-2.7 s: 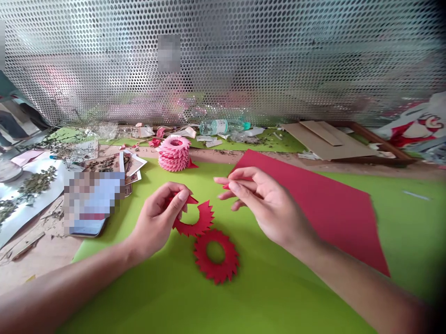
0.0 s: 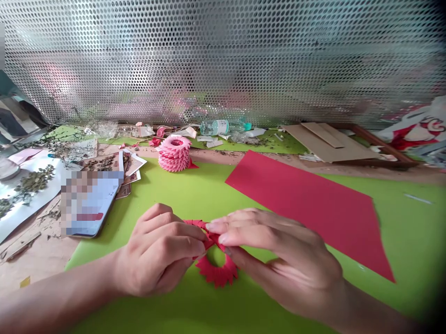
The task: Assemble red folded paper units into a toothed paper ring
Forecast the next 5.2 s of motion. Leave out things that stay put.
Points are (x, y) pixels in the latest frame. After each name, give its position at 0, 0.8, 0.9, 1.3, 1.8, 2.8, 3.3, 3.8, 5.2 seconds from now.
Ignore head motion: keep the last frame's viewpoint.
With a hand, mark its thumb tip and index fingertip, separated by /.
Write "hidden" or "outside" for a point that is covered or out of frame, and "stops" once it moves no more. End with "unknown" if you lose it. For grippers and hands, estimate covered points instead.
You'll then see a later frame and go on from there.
red toothed paper ring: (197, 232) (197, 234) (197, 234) (198, 235) (200, 241) (199, 244) (199, 240) stops
left hand: (193, 241)/(202, 250) (190, 244)/(202, 255) (190, 246)/(203, 256) (190, 246)/(206, 256) (192, 247)/(205, 256) (199, 246)/(210, 250) (193, 243)/(207, 248) (194, 246)/(211, 253) (200, 237)/(205, 239)
right hand: (228, 242)/(221, 243) (226, 245)/(220, 247) (226, 245)/(220, 248) (228, 245)/(219, 251) (227, 246)/(219, 252) (231, 245)/(219, 247) (227, 247)/(216, 250) (228, 247)/(216, 247) (221, 239)/(210, 227)

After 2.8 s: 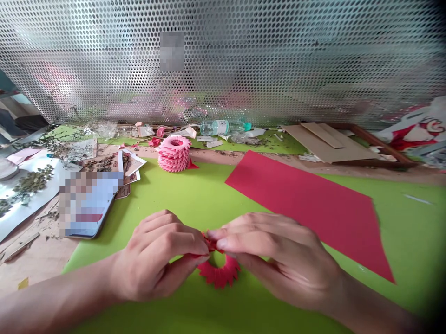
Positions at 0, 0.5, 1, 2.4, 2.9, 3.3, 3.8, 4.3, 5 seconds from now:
red toothed paper ring: (199, 245) (199, 241) (200, 240) (199, 238) (201, 243) (208, 249) (208, 231) (207, 229) (203, 219)
small red folded paper unit: (213, 244) (213, 243) (214, 244) (214, 237) (216, 241) (224, 256) hidden hidden hidden
left hand: (199, 247)/(210, 252) (193, 244)/(207, 250) (194, 247)/(211, 254) (200, 238)/(205, 240) (205, 247)/(209, 247) (209, 262)/(218, 264) (203, 239)/(208, 230) (199, 211)/(196, 222) (195, 197)/(190, 208)
right hand: (231, 246)/(219, 248) (227, 248)/(216, 251) (228, 248)/(216, 249) (222, 240)/(210, 228) (225, 244)/(216, 246) (243, 266)/(227, 270) (222, 230)/(216, 225) (220, 216)/(212, 209) (245, 203)/(235, 223)

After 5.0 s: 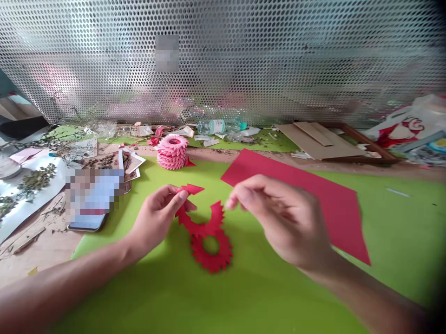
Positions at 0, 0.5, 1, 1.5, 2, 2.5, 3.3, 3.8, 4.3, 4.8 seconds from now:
red toothed paper ring: (199, 212) (192, 199) (199, 206) (202, 213) (195, 191) (199, 200) (204, 205) (200, 196) (196, 204) (200, 214)
left hand: (192, 191)/(188, 202) (185, 184)/(180, 189) (191, 188)/(185, 195) (199, 195)/(192, 204) (186, 183)/(184, 188) (195, 197)/(196, 197) (199, 209)/(203, 207) (188, 183)/(197, 182) (192, 187)/(193, 202) (197, 199)/(204, 194)

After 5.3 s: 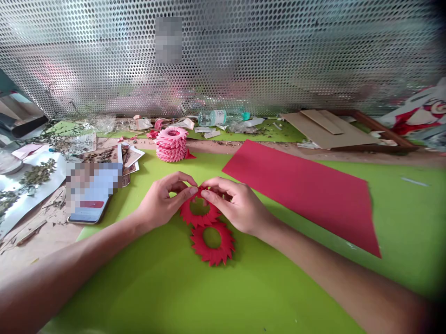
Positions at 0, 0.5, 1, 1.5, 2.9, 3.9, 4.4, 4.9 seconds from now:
left hand: (198, 188)/(194, 187) (196, 188)/(194, 192) (196, 192)/(192, 193) (199, 194)/(188, 211) (197, 187)/(190, 201) (200, 191)/(195, 201) stops
right hand: (202, 192)/(199, 191) (205, 190)/(199, 186) (208, 186)/(202, 182) (207, 193)/(200, 185) (211, 182)/(205, 181) (206, 191)/(199, 191) (206, 187)/(199, 188) (205, 195)/(200, 180)

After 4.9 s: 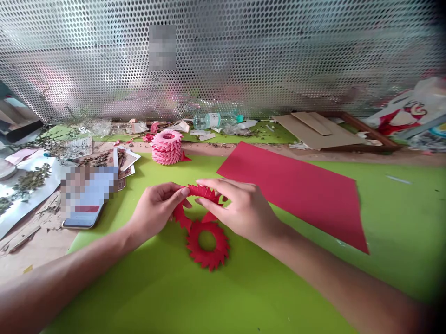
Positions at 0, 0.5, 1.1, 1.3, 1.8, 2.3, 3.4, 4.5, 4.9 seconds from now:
red toothed paper ring: (197, 207) (198, 208) (196, 197) (197, 197) (192, 197) (194, 197) (189, 202) (196, 192) (195, 202)
left hand: (193, 187)/(190, 201) (194, 192)/(190, 203) (194, 186)/(183, 197) (194, 185)/(183, 196) (184, 182)/(185, 196) (188, 192)/(188, 188) (183, 201)/(187, 203) (183, 177)/(185, 174) (192, 188)/(190, 195)
right hand: (200, 197)/(195, 182) (202, 197)/(192, 190) (202, 183)/(210, 198) (204, 180)/(204, 195) (211, 197)/(201, 193) (202, 199)/(197, 194) (200, 207)/(191, 203) (204, 180)/(204, 182) (199, 186)/(200, 193)

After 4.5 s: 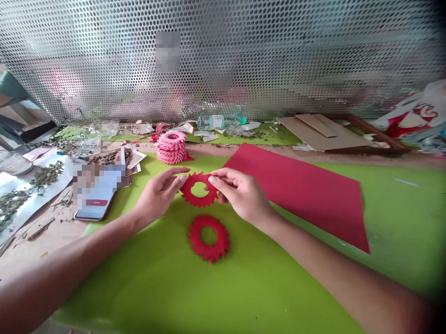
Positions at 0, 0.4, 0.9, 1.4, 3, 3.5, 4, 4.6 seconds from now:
red toothed paper ring: (199, 189) (198, 199) (191, 190) (199, 181) (174, 135) (169, 135) stops
small red folded paper unit: (190, 158) (190, 158) (190, 158) (190, 158) (190, 158) (189, 154) (220, 168) (232, 178)
left hand: (188, 175)/(189, 172) (196, 185)/(193, 193) (189, 174)/(188, 182) (192, 180)/(191, 191) unknown
right hand: (208, 178)/(207, 180) (203, 184)/(203, 191) (200, 185)/(209, 200) (207, 177)/(209, 188) (185, 126)/(184, 128) (185, 160)/(185, 156) (214, 168)/(218, 171) (226, 183)/(227, 186)

